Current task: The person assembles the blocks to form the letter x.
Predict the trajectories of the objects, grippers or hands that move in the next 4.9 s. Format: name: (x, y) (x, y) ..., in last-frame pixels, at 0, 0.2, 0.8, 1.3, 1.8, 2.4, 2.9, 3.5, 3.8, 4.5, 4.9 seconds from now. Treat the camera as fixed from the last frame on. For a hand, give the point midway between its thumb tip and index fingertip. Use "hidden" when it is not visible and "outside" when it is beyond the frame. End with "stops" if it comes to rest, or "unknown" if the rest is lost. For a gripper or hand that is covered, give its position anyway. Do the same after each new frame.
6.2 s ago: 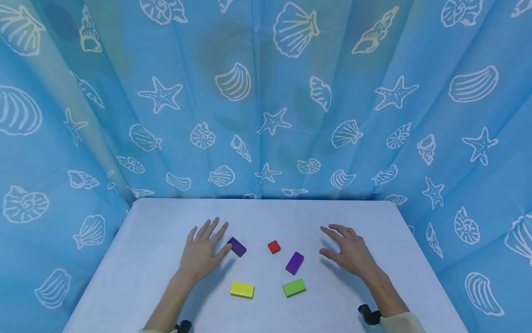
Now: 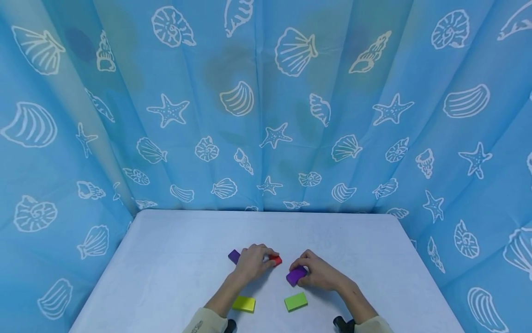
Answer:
purple rectangular block: (297, 276) (297, 276) (296, 273) (296, 271) (296, 270) (295, 269) (296, 268) (296, 266) stops
right hand: (296, 273) (296, 272) (296, 269) (295, 267) (295, 265) (295, 264) (295, 264) (296, 262) stops

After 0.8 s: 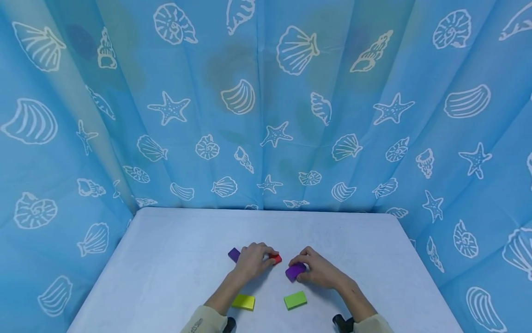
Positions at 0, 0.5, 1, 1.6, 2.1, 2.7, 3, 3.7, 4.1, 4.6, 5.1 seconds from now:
purple rectangular block: (296, 272) (295, 270) (295, 269) (295, 268) (295, 267) (295, 264) stops
right hand: (295, 268) (295, 266) (295, 264) (295, 263) (295, 263) (295, 260) stops

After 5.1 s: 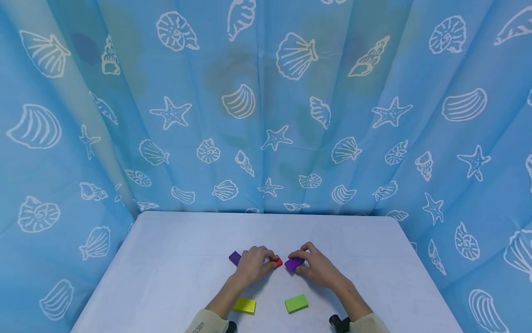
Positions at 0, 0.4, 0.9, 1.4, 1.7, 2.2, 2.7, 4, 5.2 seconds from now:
purple rectangular block: (295, 264) (293, 260) (291, 256) (289, 256) stops

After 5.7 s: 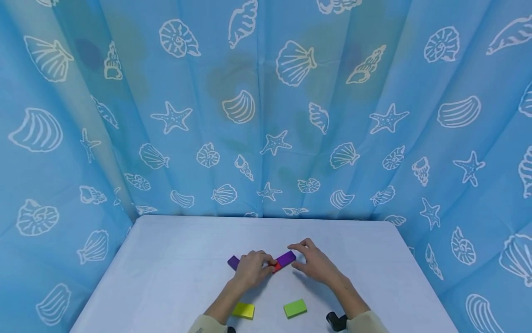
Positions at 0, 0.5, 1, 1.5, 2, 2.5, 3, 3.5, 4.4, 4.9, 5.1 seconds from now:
right hand: (293, 252) (296, 256) (295, 267) (294, 284) (295, 294) (296, 299) stops

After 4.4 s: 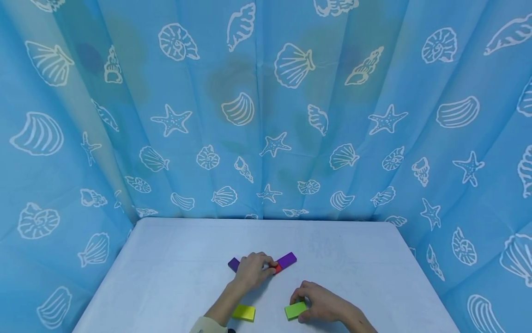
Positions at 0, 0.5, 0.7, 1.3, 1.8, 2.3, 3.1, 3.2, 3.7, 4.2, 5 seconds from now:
green rectangular block: (296, 311) (296, 310) (296, 310) (294, 305) (293, 300) (290, 296) (288, 288) (288, 287) (287, 281) stops
right hand: (297, 304) (297, 305) (297, 304) (296, 300) (293, 294) (290, 291) (288, 284) (288, 283) (288, 278) stops

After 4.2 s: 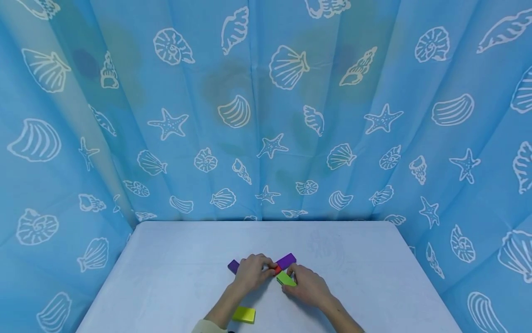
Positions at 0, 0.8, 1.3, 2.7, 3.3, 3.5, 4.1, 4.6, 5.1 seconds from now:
left hand: (279, 265) (279, 266) (279, 265) (280, 265) (280, 266) (280, 265) (280, 265) (276, 261) (263, 261)
right hand: (288, 278) (287, 278) (286, 279) (282, 268) stops

